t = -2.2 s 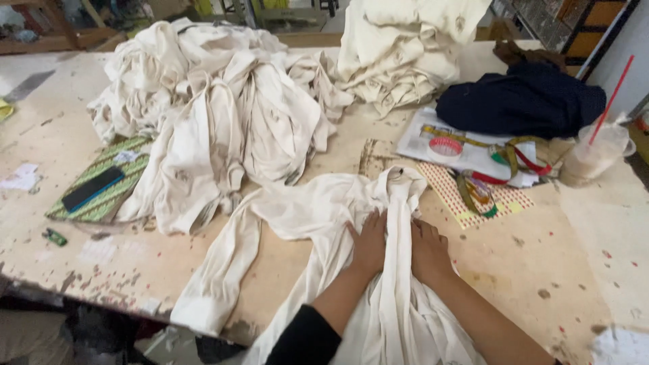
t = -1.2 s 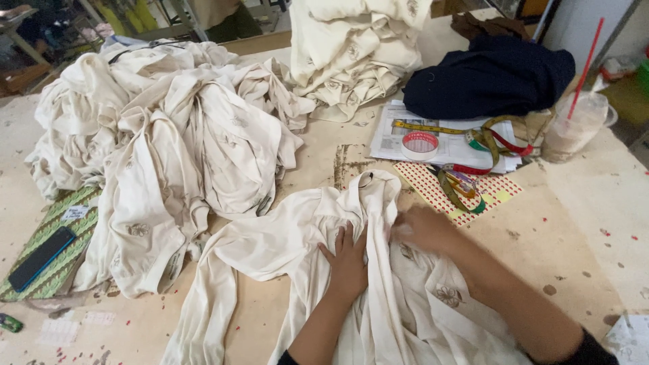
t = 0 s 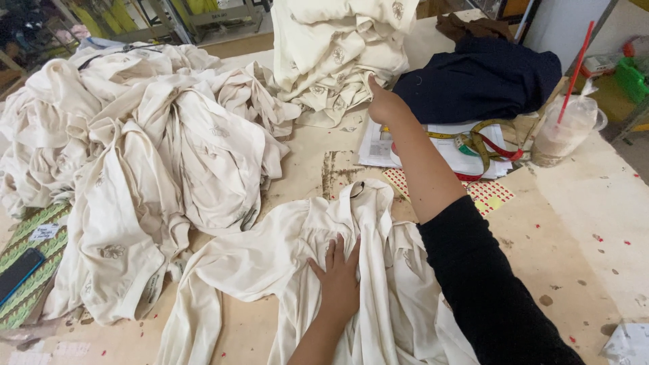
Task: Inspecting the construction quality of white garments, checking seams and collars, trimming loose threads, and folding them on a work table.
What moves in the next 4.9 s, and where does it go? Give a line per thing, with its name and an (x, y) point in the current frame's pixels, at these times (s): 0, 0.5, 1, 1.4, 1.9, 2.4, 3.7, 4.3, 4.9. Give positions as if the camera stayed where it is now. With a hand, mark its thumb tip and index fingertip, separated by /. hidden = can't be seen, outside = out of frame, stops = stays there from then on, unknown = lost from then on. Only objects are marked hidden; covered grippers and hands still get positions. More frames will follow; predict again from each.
white embroidered long-sleeve blouse: (367, 284) (366, 286) (367, 286) (373, 293) (379, 318) (378, 348) (361, 332) (376, 335) (375, 343)
left hand: (347, 281)/(358, 238) (348, 283)/(358, 239) (348, 281)/(358, 237) (360, 271)/(360, 238) (362, 276)/(354, 246) (314, 293)/(310, 263) (331, 339)/(321, 302) (333, 342)/(323, 304) (334, 323)/(308, 291)
right hand: (382, 111)/(369, 73) (381, 113)/(366, 77) (370, 108)/(367, 73) (401, 228)/(391, 209) (533, 359)/(522, 320) (539, 345)/(541, 322) (402, 154)/(378, 102) (409, 304)/(396, 281) (444, 262)/(441, 231)

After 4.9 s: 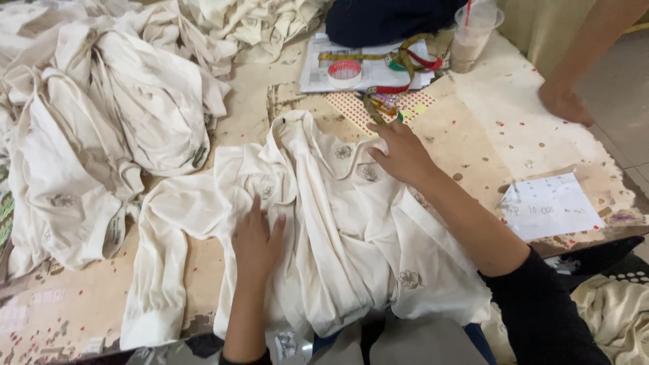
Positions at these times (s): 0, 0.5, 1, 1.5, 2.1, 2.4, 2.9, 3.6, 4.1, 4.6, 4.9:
white embroidered long-sleeve blouse: (319, 228) (320, 226) (319, 227) (317, 239) (318, 235) (318, 233) (330, 229) (292, 217) (269, 211) (263, 214) (282, 214)
left hand: (283, 216)/(259, 198) (278, 204)/(276, 203) (276, 199)/(275, 200) (253, 159)/(275, 155) (277, 156)/(273, 146) (276, 154)/(273, 146) (243, 143)/(244, 142) (243, 170)/(222, 156) (346, 173)/(312, 137) (330, 161)/(302, 142) (313, 177)/(313, 170)
right hand: (370, 154)/(366, 129) (362, 174)/(363, 162) (355, 152)/(354, 133) (363, 214)/(347, 208) (291, 145)/(276, 146) (319, 154)/(304, 154) (407, 201)/(416, 184) (353, 144)/(359, 139) (330, 107)/(328, 96) (346, 140)/(340, 128) (341, 167)/(321, 152)

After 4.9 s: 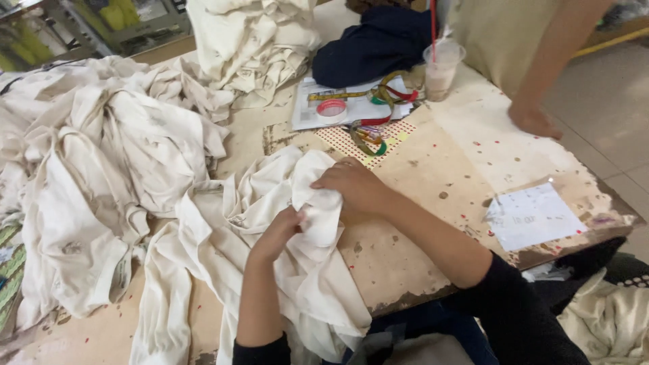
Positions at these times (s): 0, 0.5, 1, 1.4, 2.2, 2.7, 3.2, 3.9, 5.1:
white embroidered long-sleeve blouse: (279, 243) (290, 238) (295, 247) (280, 247) (287, 240) (344, 259) (342, 265) (338, 270) (275, 270)
left hand: (306, 207)/(307, 201) (286, 214)/(291, 207) (301, 225)/(300, 214) (300, 230)/(300, 217) (304, 236)/(304, 222) (254, 251)/(248, 236) (250, 241)/(243, 222) (256, 249)/(237, 227) (132, 252)/(128, 252)
right hand: (331, 196)/(311, 184) (333, 156)/(341, 157) (343, 216)/(340, 205) (293, 148)/(297, 99) (314, 255)/(306, 226) (473, 216)/(483, 209) (340, 242)/(335, 211) (338, 242)/(335, 215) (551, 170)/(550, 155)

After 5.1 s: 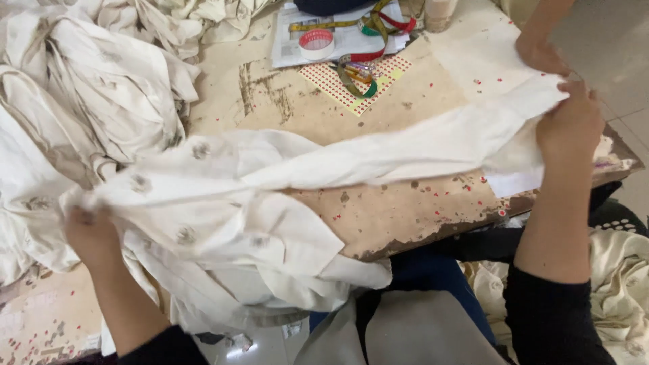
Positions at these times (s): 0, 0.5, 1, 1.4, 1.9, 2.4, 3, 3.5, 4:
white embroidered long-sleeve blouse: (259, 223) (259, 226) (256, 236) (322, 225) (336, 223) (310, 240) (384, 247) (349, 229) (352, 225)
left hand: (103, 210)/(99, 209) (153, 229)/(140, 211) (220, 212)/(210, 188) (266, 216)/(255, 189) (278, 219)/(278, 203) (142, 249)/(143, 226) (252, 276)/(251, 272) (214, 200)/(185, 178) (243, 209)/(234, 192)
right hand: (560, 107)/(561, 89) (363, 189)/(365, 149) (256, 196)/(235, 137) (447, 119)/(442, 101) (381, 160)/(386, 123) (396, 211)/(412, 201) (550, 85)/(524, 68) (414, 112)/(401, 90) (370, 158)/(367, 137)

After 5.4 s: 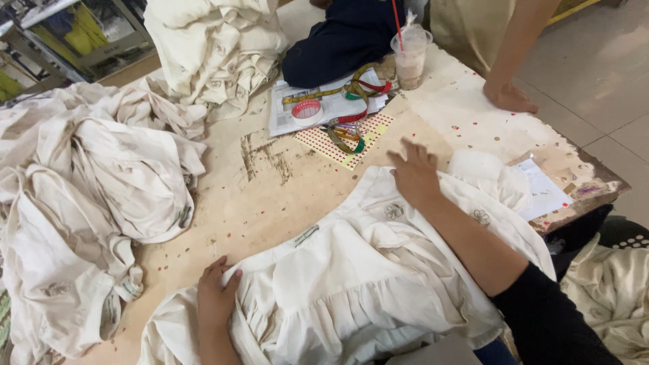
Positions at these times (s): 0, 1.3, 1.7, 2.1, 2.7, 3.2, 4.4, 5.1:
white embroidered long-sleeve blouse: (350, 279) (350, 273) (305, 266) (335, 264) (331, 253) (332, 260) (337, 259) (331, 260)
left hand: (237, 273)/(233, 269) (234, 274)/(229, 277) (117, 219)/(83, 230) (214, 237)/(208, 233) (225, 238)/(224, 244) (225, 238)/(224, 241) (225, 240)/(224, 242) (219, 242)/(219, 239)
right hand: (392, 175)/(389, 158) (394, 168)/(393, 164) (361, 146)/(362, 148) (386, 155)/(387, 147) (387, 158)/(388, 155) (388, 157)/(387, 155) (389, 156)/(386, 155) (383, 160)/(385, 154)

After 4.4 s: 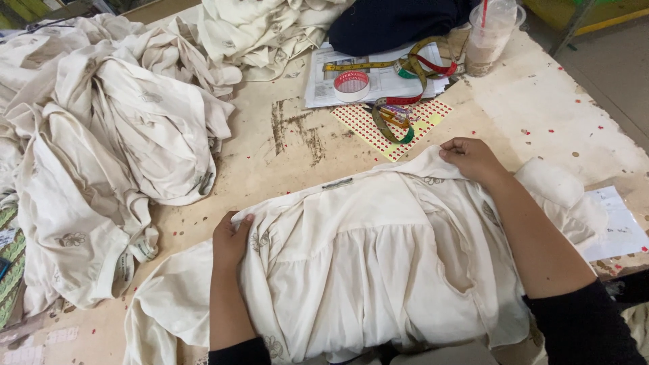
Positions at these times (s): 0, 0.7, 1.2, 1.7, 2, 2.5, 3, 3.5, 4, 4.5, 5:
white embroidered long-sleeve blouse: (365, 259) (359, 258) (361, 270) (342, 222) (361, 283) (367, 289) (370, 287) (368, 293) (350, 295) (259, 309) (161, 329)
left hand: (249, 217)/(247, 219) (242, 218)/(242, 215) (210, 205)/(189, 225) (126, 139)/(131, 139) (195, 272)/(204, 261) (248, 291)/(253, 287) (247, 291)/(249, 292) (249, 298)/(252, 288) (283, 234)/(289, 233) (175, 280)/(182, 270) (138, 340)/(128, 324)
right hand: (443, 154)/(439, 152) (437, 158)/(439, 151) (455, 120)/(456, 117) (494, 61)/(479, 58) (515, 149)/(507, 146) (486, 213)/(479, 214) (487, 213)/(484, 214) (492, 218)/(483, 213) (358, 199)/(362, 187) (344, 256)/(333, 240) (355, 261)/(342, 238)

